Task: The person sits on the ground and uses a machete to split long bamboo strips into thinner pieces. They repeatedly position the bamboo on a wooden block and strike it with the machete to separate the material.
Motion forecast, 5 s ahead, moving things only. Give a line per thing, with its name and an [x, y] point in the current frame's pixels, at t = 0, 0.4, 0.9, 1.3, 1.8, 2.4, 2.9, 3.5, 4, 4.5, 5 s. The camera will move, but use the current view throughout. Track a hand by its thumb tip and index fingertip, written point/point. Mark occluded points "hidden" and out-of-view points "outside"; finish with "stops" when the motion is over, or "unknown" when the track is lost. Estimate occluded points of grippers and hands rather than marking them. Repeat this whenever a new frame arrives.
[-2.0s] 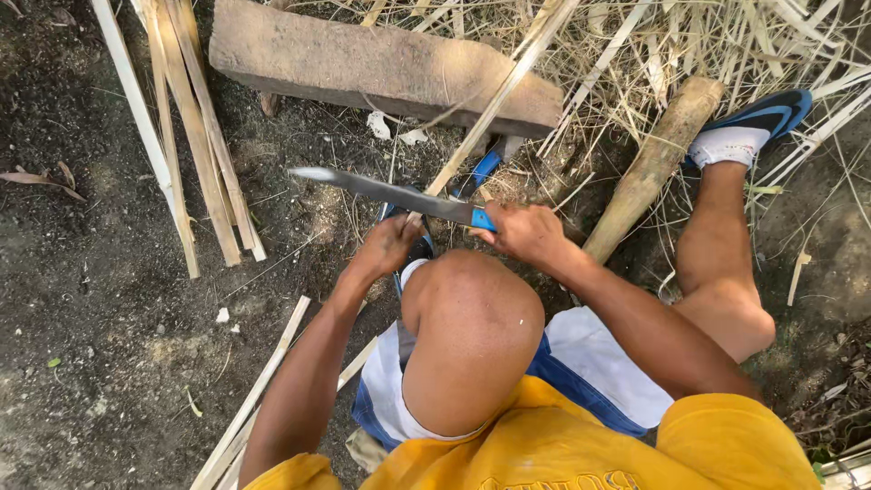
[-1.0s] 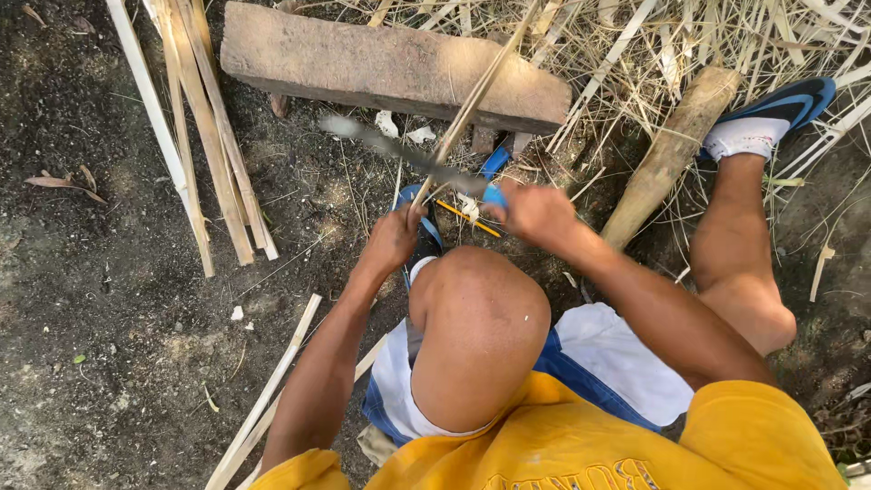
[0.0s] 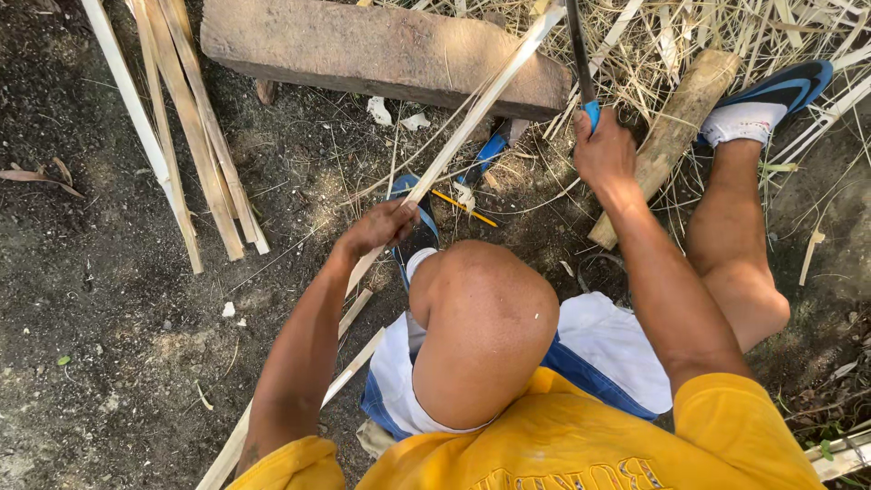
machete with blue handle: [581, 61] [480, 129] [506, 69] [474, 83] [512, 46] [454, 143] [419, 178] [554, 65] [527, 72] [447, 149] [579, 56]
long pale bamboo strip: [446, 154] [437, 161] [442, 163] [440, 166] [445, 167] [425, 183] [414, 200] [410, 203] [397, 195] [416, 170] [421, 177]
left hand: [412, 203]/[412, 226] [413, 206]/[411, 232] [418, 204]/[428, 224] [409, 221]/[403, 250] [393, 249]/[384, 283] [396, 233]/[396, 236] [385, 227]/[382, 226] [377, 245]/[372, 234] [372, 240]/[372, 214] [379, 237]/[374, 222] [388, 231]/[385, 236]
right hand: [581, 113]/[594, 131] [499, 175]/[511, 174] [527, 130]/[544, 138] [510, 145]/[531, 149] [545, 113]/[564, 114] [507, 193]/[523, 187] [501, 207]/[522, 196] [573, 123]/[589, 138] [557, 136]/[573, 146] [514, 189]/[535, 173] [580, 98]/[596, 112]

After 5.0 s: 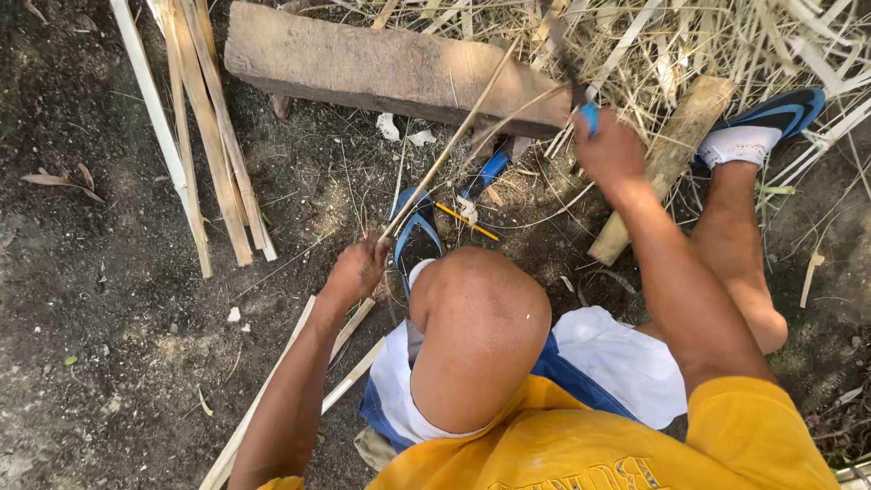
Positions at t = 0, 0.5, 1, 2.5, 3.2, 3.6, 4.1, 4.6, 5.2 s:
machete with blue handle: [572, 75] [506, 63] [458, 91] [394, 156] [508, 116] [512, 133] [428, 131] [344, 165] [335, 162]
long pale bamboo strip: [419, 188] [413, 199] [315, 277] [217, 463] stops
long pale bamboo strip: [182, 136] [182, 136] [182, 136] [182, 136] [182, 136] [182, 136] [182, 136] [182, 136] [128, 180]
thin curled bamboo shaving: hidden hidden hidden [358, 194] [469, 107] outside hidden hidden hidden
left hand: [386, 239]/[383, 244] [385, 238]/[385, 243] [401, 199]/[395, 179] [344, 240]/[349, 238] [447, 138]/[447, 141] unknown
right hand: [573, 115]/[588, 128] [538, 117]/[560, 121] [502, 165]/[521, 158] [438, 212]/[453, 205] [522, 195]/[533, 206] [522, 205]/[532, 216] [471, 207]/[485, 208] [393, 210]/[410, 206] [393, 216]/[409, 212]

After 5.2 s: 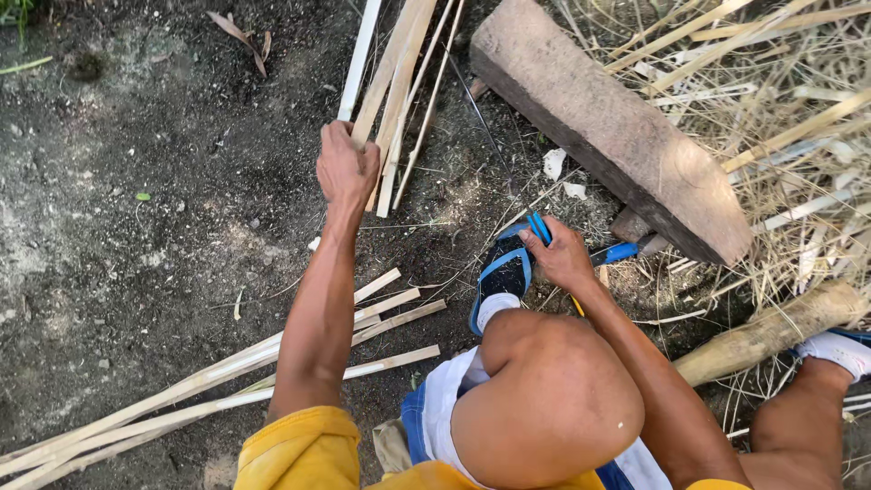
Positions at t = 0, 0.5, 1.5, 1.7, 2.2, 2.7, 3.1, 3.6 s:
machete with blue handle: [501, 157] [659, 171] [666, 183] [623, 199] [616, 206] [697, 175] [711, 193] [764, 202]
long pale bamboo strip: [380, 82] [631, 153] [677, 240] [670, 243] [668, 230] [666, 249] [662, 247] [667, 254]
left hand: [363, 145]/[347, 133] [539, 202]/[534, 194] [549, 253]/[539, 274] [540, 258]/[526, 279] [607, 230]/[599, 244] [537, 255]/[525, 272] [513, 259]/[502, 282] [507, 270]/[495, 290]
right hand: [522, 233]/[534, 237] [638, 278]/[659, 263] [684, 267]/[700, 275] [661, 277]/[677, 281] [664, 265]/[681, 271] [697, 256]/[714, 265] [715, 264]/[730, 278] [752, 246]/[765, 267]

